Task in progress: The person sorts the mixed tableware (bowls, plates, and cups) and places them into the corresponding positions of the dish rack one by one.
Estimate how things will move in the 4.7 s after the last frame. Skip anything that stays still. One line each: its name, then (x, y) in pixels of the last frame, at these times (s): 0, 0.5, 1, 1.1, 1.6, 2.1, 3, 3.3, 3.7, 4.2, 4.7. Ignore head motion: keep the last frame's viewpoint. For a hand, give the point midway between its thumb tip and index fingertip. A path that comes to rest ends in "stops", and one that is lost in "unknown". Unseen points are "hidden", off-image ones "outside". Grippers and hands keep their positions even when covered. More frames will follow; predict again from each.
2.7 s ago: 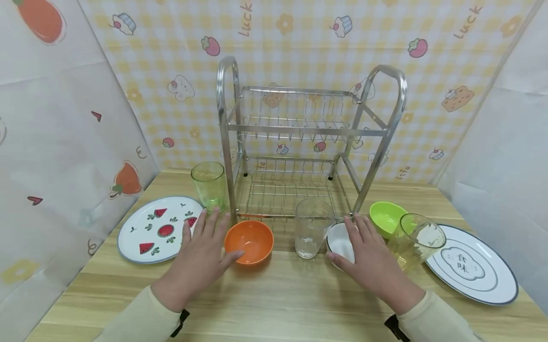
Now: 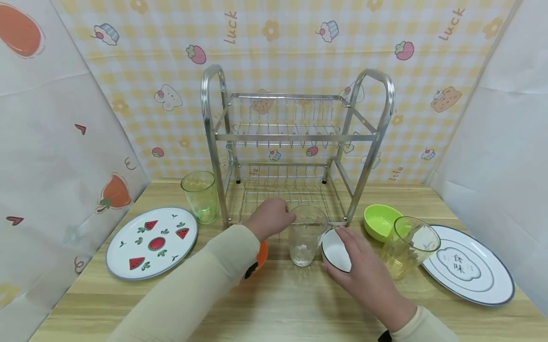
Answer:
clear tall cup: (306, 236) (304, 235) (302, 236) (300, 237) (294, 237) (288, 229) (284, 214) (282, 211) (280, 208) (281, 212) (281, 213)
left hand: (283, 220) (282, 223) (277, 224) (275, 225) (269, 225) (265, 222) (251, 220) (248, 216) (243, 220) (247, 221) (252, 221)
right hand: (327, 248) (326, 249) (325, 249) (325, 249) (324, 247) (328, 236) (327, 225) (317, 223) (304, 216) (297, 212) (300, 202)

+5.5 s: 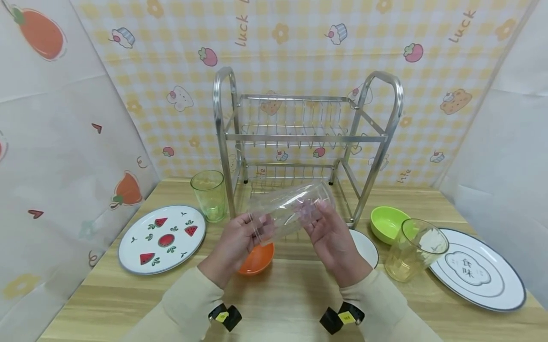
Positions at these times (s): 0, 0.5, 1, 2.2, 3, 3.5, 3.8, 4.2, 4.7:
clear tall cup: (289, 210) (288, 208) (290, 207) (288, 204) (279, 193) (271, 190) (266, 191) (259, 193) (255, 195)
left hand: (265, 219) (263, 221) (249, 219) (220, 168) (228, 165) (230, 169) stops
right hand: (312, 193) (309, 192) (311, 189) (304, 191) (287, 177) (273, 175) (267, 176) (258, 178) (251, 182)

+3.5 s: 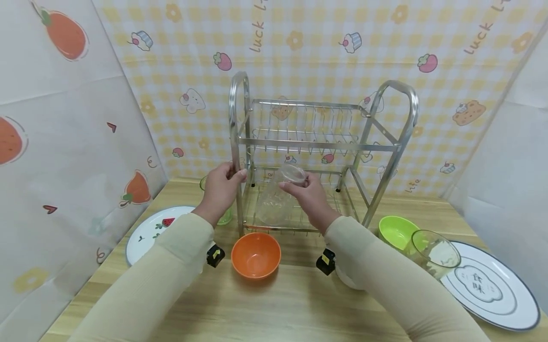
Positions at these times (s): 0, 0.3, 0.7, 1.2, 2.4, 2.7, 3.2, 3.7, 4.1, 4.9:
clear tall cup: (281, 195) (276, 195) (269, 197) (264, 198) (266, 198) (265, 198) (265, 196) (266, 193) (267, 191) (268, 184)
right hand: (283, 180) (277, 180) (268, 182) (261, 186) (270, 200) (266, 200) (264, 197) (266, 194) (266, 191) (269, 185)

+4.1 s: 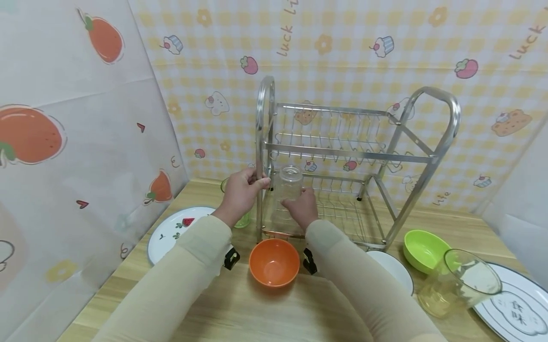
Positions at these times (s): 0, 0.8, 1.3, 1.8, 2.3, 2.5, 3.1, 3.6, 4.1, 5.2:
clear tall cup: (288, 196) (288, 189) (288, 184) (288, 181) (290, 181) (291, 181) (293, 180) (293, 179) (292, 179) (293, 183)
right hand: (287, 196) (290, 190) (292, 188) (286, 185) (289, 183) (290, 182) (291, 180) (291, 179) (290, 179) (299, 174)

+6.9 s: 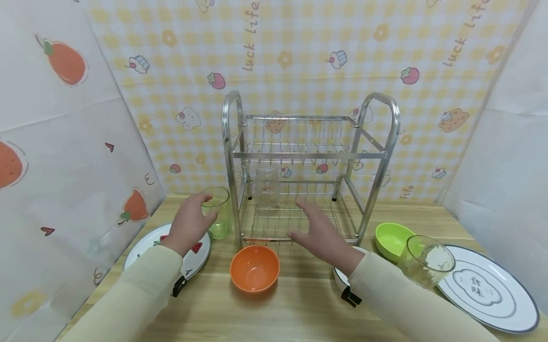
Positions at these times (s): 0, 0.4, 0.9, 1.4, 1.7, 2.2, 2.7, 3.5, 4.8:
green translucent cup: (217, 213) (217, 213) (217, 213) (216, 213) (216, 213) (215, 213) (210, 214) (197, 218) (214, 243)
left hand: (209, 205) (209, 207) (211, 208) (213, 211) (213, 211) (212, 214) (206, 220) (189, 223) (189, 249)
right hand: (288, 217) (295, 235) (305, 255) (308, 260) (308, 262) (309, 262) (311, 265) (311, 264) (313, 255)

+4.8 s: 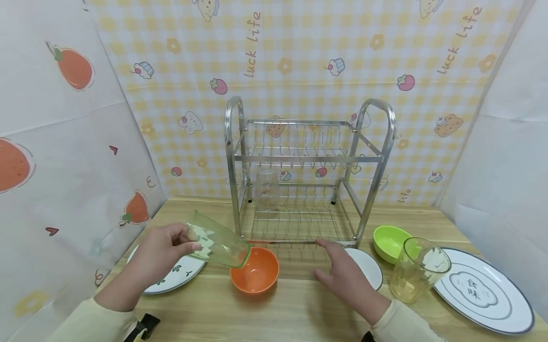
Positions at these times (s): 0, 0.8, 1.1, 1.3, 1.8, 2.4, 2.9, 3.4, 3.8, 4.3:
green translucent cup: (217, 243) (251, 243) (261, 239) (269, 236) (278, 231) (281, 229) (283, 226) (285, 225) (287, 222) (291, 218)
left hand: (192, 249) (222, 247) (229, 244) (235, 242) (244, 239) (248, 239) (253, 239) (256, 238) (258, 238) (249, 238)
right hand: (312, 256) (301, 254) (295, 252) (291, 248) (291, 235) (291, 228) (294, 223) (296, 221) (299, 216) (302, 210)

